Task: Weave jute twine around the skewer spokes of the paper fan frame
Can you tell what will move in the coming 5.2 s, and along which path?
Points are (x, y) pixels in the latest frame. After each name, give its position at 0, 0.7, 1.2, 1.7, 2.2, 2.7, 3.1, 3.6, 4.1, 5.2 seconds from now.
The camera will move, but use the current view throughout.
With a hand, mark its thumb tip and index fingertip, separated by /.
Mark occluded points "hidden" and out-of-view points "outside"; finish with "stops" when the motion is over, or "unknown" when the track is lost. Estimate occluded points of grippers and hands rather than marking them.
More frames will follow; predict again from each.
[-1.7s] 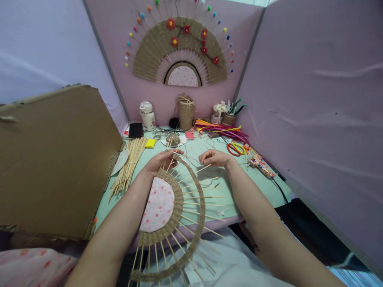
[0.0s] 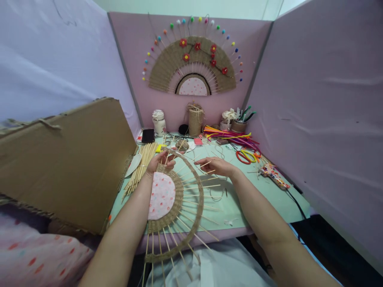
paper fan frame with skewer spokes: (173, 199) (173, 200) (172, 199) (172, 199) (173, 200) (171, 198) (172, 197) (173, 197) (172, 197) (176, 186)
jute twine strand: (194, 163) (193, 165) (191, 159) (192, 164) (197, 164) (199, 165) (202, 164) (199, 167) (194, 167) (200, 162)
right hand: (204, 158)/(195, 164) (201, 161)/(194, 168) (203, 158)/(192, 160) (204, 158)/(192, 164) (201, 164)/(199, 167) (203, 166)/(200, 167) (210, 158)/(205, 165) (203, 171)/(204, 172) (196, 177)/(193, 172) (199, 161)/(201, 165)

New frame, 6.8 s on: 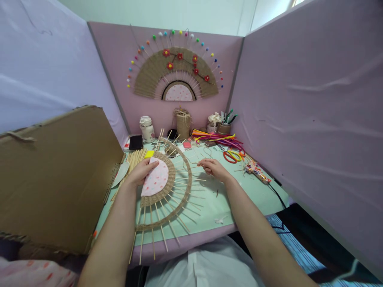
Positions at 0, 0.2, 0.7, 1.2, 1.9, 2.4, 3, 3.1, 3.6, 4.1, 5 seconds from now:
paper fan frame with skewer spokes: (166, 182) (166, 180) (165, 176) (168, 173) (165, 173) (163, 174) (163, 172) (162, 170) (169, 170) (169, 169) (161, 164)
left hand: (161, 163)/(159, 163) (161, 162)/(159, 163) (157, 159)/(157, 160) (158, 157)/(157, 157) (156, 157)/(155, 157) (155, 158)/(153, 159) (153, 157)/(151, 157) (152, 157)/(150, 156) (158, 157)/(157, 157) (157, 156)/(156, 156) (147, 153)/(146, 152)
right hand: (201, 163)/(198, 166) (199, 164)/(197, 165) (203, 159)/(199, 158) (198, 167)/(194, 165) (200, 166)/(195, 164) (201, 165)/(197, 164) (199, 165)/(197, 165) (199, 164)/(198, 164) (198, 171)/(197, 171) (199, 166)/(196, 164) (202, 160)/(201, 160)

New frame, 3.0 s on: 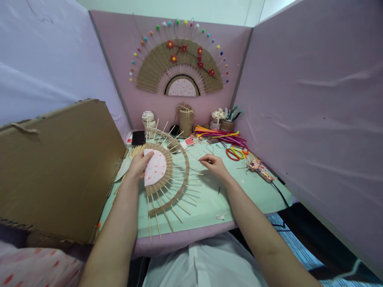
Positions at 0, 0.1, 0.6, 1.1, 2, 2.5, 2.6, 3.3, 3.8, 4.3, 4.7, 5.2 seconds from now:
paper fan frame with skewer spokes: (165, 167) (165, 166) (171, 166) (172, 164) (164, 159) (163, 159) (163, 159) (171, 160) (181, 155) (176, 149) (169, 146) (165, 146)
jute twine strand: (199, 160) (199, 159) (198, 165) (198, 160) (203, 155) (206, 157) (206, 157) (197, 160) (208, 154) (206, 154) stops
left hand: (156, 153)/(154, 152) (155, 152)/(153, 151) (160, 153)/(160, 152) (160, 151)/(158, 151) (150, 148)/(148, 148) (148, 148)/(147, 147) (148, 148)/(147, 147) (157, 153)/(156, 153) (171, 158)/(170, 152) (168, 157)/(166, 150) (160, 154)/(157, 146) (157, 154)/(154, 145)
right hand: (201, 161)/(200, 161) (202, 160)/(200, 160) (200, 167)/(199, 168) (201, 162)/(198, 161) (205, 157)/(204, 157) (208, 155)/(206, 150) (207, 156)/(205, 152) (198, 164)/(194, 160) (205, 155)/(202, 153) unknown

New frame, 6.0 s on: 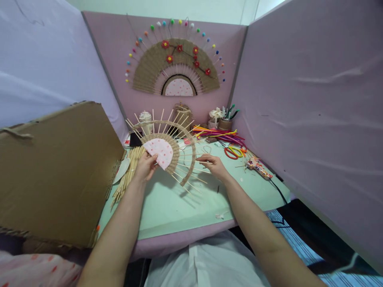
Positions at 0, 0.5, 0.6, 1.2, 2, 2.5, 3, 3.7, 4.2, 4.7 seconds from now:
paper fan frame with skewer spokes: (168, 146) (162, 143) (162, 143) (158, 141) (157, 139) (168, 146) (170, 148) (160, 143) (148, 135) (148, 131)
left hand: (159, 154)/(157, 148) (155, 153)/(151, 146) (155, 153)/(151, 146) (153, 152)/(148, 145) (154, 151)/(149, 146) (161, 154)/(157, 148) (169, 159)/(165, 150) (167, 157)/(161, 148) (161, 153)/(149, 143) (163, 147)/(151, 138)
right hand: (200, 162)/(196, 160) (202, 160)/(197, 158) (202, 160)/(197, 158) (204, 157)/(199, 155) (203, 158)/(200, 157) (198, 164)/(196, 163) (198, 164)/(197, 163) (198, 163)/(195, 160) (200, 162)/(194, 160) (205, 156)/(201, 155)

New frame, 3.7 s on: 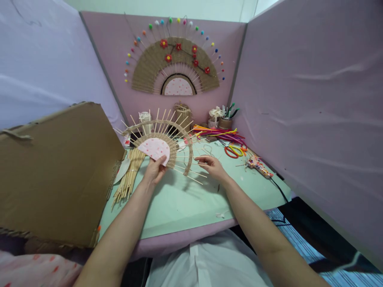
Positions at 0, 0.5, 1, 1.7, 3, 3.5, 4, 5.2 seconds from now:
paper fan frame with skewer spokes: (160, 143) (147, 135) (147, 131) (167, 135) (169, 142) (160, 139) (162, 139) (157, 137)
jute twine strand: (195, 160) (194, 160) (200, 154) (201, 164) (203, 166) (199, 166) (200, 166) (197, 167)
left hand: (167, 156)/(161, 148) (160, 153)/(148, 143) (163, 147)/(150, 138) (176, 149)/(169, 142) (185, 162)/(198, 154) (177, 160)/(187, 148) (178, 159)/(189, 150) (176, 157)/(185, 147)
right hand: (198, 163)/(195, 160) (200, 161)/(193, 159) (204, 156)/(200, 155) (201, 163)/(197, 165) (198, 166)/(194, 166) (198, 165)/(197, 169) (199, 164)/(198, 169) (197, 168)/(193, 169)

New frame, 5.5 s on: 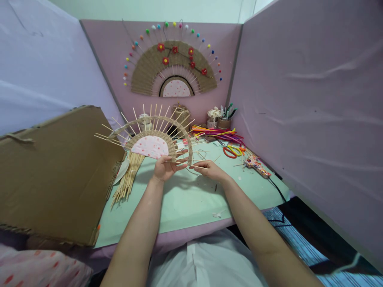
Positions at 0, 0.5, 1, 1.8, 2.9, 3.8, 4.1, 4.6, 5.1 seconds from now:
paper fan frame with skewer spokes: (151, 138) (147, 137) (148, 137) (154, 141) (153, 141) (171, 145) (173, 146) (181, 153) (181, 155)
jute twine strand: (193, 167) (192, 164) (195, 165) (190, 170) (201, 162) (207, 164) stops
left hand: (172, 158)/(182, 150) (170, 157)/(179, 149) (172, 158)/(180, 151) (177, 158)/(185, 152) (174, 158)/(182, 154) (186, 165)/(197, 161) (187, 167)/(200, 162) (194, 167)/(201, 163) (198, 168)/(206, 166)
right hand: (194, 168)/(189, 169) (195, 166)/(191, 164) (200, 169)/(195, 164) (194, 172)/(188, 172) (204, 161)/(210, 167) (204, 161)/(203, 165) (204, 161)/(203, 164) (204, 161)/(203, 159) (204, 162)/(202, 161)

